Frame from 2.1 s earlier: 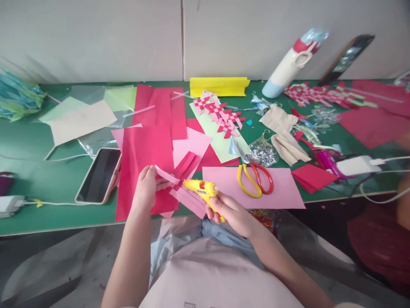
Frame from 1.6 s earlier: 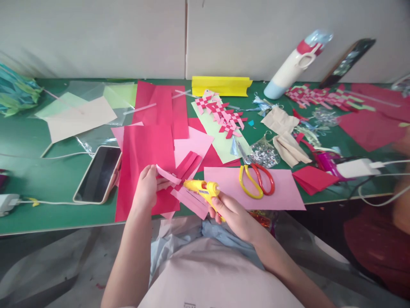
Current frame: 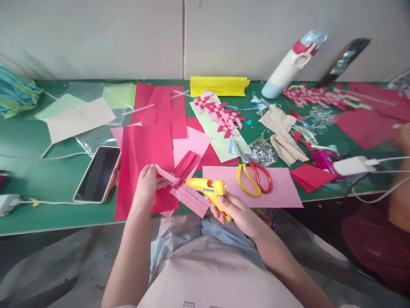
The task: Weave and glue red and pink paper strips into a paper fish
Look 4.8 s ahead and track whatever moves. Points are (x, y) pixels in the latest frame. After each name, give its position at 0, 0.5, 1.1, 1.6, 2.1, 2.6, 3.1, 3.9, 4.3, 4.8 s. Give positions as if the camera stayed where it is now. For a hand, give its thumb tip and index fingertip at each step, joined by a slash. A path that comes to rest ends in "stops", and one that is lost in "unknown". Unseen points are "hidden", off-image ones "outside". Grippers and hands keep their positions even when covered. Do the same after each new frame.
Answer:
yellow hot glue gun: (211, 188) (240, 176) (242, 175) (240, 176) (240, 178) (238, 177) (242, 175) (249, 169) (239, 169) (214, 177)
left hand: (155, 165)/(159, 166) (162, 164)/(168, 173) (178, 193)/(184, 182) (181, 194)/(184, 182) (181, 195)/(183, 183) (179, 191)/(180, 187) (155, 161)/(152, 176) (191, 152)/(195, 152) (179, 154)/(179, 157) (157, 185)/(152, 187)
right hand: (216, 194)/(209, 204) (246, 181)/(232, 186) (249, 182)/(234, 187) (247, 184)/(232, 189) (246, 185)/(231, 191) (242, 185)/(229, 189) (250, 182)/(233, 186) (257, 175)/(239, 178) (246, 173)/(234, 183) (219, 181)/(214, 193)

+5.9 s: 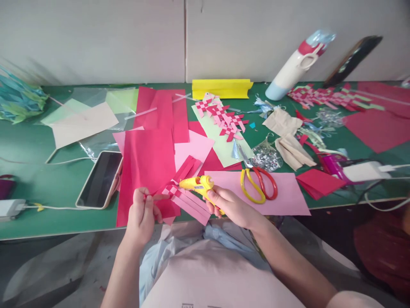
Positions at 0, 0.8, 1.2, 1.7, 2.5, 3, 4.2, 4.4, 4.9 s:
yellow hot glue gun: (202, 186) (203, 186) (202, 186) (202, 186) (217, 182) (256, 177) (252, 181) stops
left hand: (152, 195)/(150, 198) (150, 194)/(148, 198) (151, 193)/(150, 196) (166, 198)/(169, 188) (174, 197)/(176, 185) (173, 196)/(176, 187) (174, 194)/(176, 186) stops
right hand: (206, 189)/(209, 204) (207, 189)/(211, 206) (207, 189)/(211, 205) (207, 190)/(209, 205) (221, 188)/(220, 202) (263, 183)/(249, 191) (259, 189)/(247, 196) stops

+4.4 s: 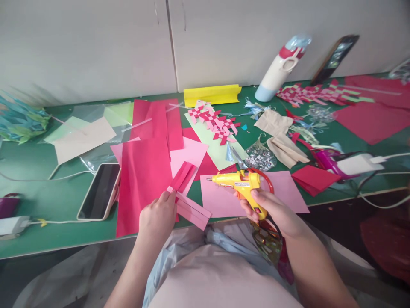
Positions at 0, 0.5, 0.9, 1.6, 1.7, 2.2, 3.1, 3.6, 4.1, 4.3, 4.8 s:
yellow hot glue gun: (242, 182) (243, 184) (252, 179) (228, 184) (229, 185) (231, 185) (266, 159) (271, 160) stops
woven red and pink paper strips with long loose ends: (180, 194) (179, 194) (180, 195) (182, 195) (182, 196) (188, 199) (192, 198) (192, 199) (201, 205) (192, 192) (175, 202)
left hand: (171, 201)/(173, 193) (173, 199)/(173, 191) (167, 198)/(167, 198) (170, 202)/(170, 201) (170, 202)/(169, 201) (183, 203)/(183, 197) (188, 198)/(189, 194) (190, 202)/(191, 196) (205, 209)/(208, 189) (201, 215)/(203, 194) (168, 222)/(172, 214)
right hand: (249, 190)/(239, 197) (251, 191)/(239, 198) (257, 191)/(248, 188) (239, 195)/(241, 183) (238, 196)/(241, 181) (237, 204)/(239, 181) (283, 175)/(279, 160) (276, 175)/(282, 161) (220, 207)/(209, 187) (201, 220)/(190, 206) (184, 237)/(164, 222)

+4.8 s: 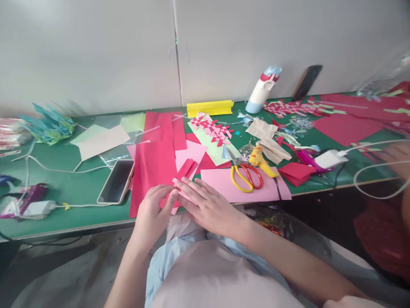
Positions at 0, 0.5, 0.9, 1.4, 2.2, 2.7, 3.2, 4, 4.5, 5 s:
woven red and pink paper strips with long loose ends: (182, 180) (180, 186) (178, 188) (183, 187) (183, 182) (183, 179) (183, 182) (176, 183) (180, 191) (181, 195)
left hand: (177, 191)/(179, 190) (144, 191)/(141, 188) (171, 210)/(166, 196) (167, 208)/(168, 204) (178, 182)/(174, 180) (181, 178)/(177, 178) (182, 180)/(178, 180) (175, 184)/(170, 183) (178, 192)/(174, 193) (180, 197)/(178, 197)
right hand: (188, 207)/(173, 194) (208, 187)/(187, 173) (203, 192)/(177, 187) (200, 199)/(196, 202) (197, 199)/(188, 189) (200, 171)/(197, 169) (188, 183)/(189, 183) (233, 145)/(234, 149) (196, 167)/(193, 168) (193, 173)/(192, 178)

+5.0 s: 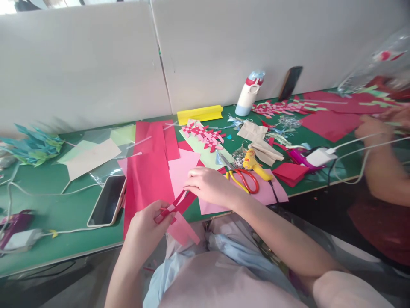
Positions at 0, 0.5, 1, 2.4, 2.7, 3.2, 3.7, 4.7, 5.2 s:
woven red and pink paper strips with long loose ends: (175, 211) (174, 206) (173, 198) (169, 191) (173, 193) (173, 192) (165, 192) (141, 207) (76, 232)
left hand: (174, 214)/(172, 214) (171, 205)/(167, 202) (171, 198)/(166, 195) (169, 192)/(164, 191) (174, 196)/(169, 193) (181, 200)/(172, 194) (166, 199)/(159, 192) (148, 215)/(138, 215) (94, 240)/(73, 243)
right hand: (186, 186)/(185, 192) (203, 180)/(202, 180) (188, 202)/(187, 202) (189, 201)/(183, 202) (188, 200)/(183, 204) (190, 199)/(188, 205) (234, 174)/(231, 179) (220, 214)/(223, 214) (231, 204)/(228, 197)

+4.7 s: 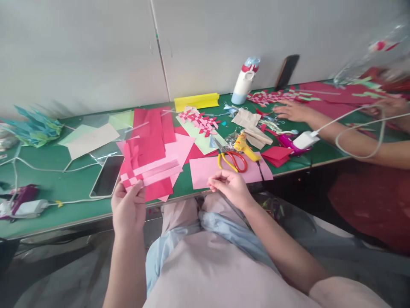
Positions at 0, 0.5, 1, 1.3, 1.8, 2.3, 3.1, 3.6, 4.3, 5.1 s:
woven red and pink paper strips with long loose ends: (138, 173) (82, 189) (57, 214) (60, 232) (65, 242) (68, 238) (121, 203) (174, 173) (177, 177) (177, 177)
left hand: (144, 179)/(135, 180) (98, 196)/(80, 196) (76, 221)/(53, 217) (77, 241)/(59, 236) (79, 250)/(63, 247) (82, 244)/(65, 236) (125, 212)/(119, 205) (170, 176)/(165, 168) (224, 166)/(222, 176) (198, 156)/(197, 165)
right hand: (207, 180)/(211, 182) (219, 175)/(217, 171) (190, 208)/(189, 210) (182, 223)/(179, 220) (178, 219)/(176, 221) (203, 207)/(201, 210) (246, 176)/(245, 173) (209, 153)/(208, 156) (205, 114)/(205, 120) (217, 180)/(217, 181)

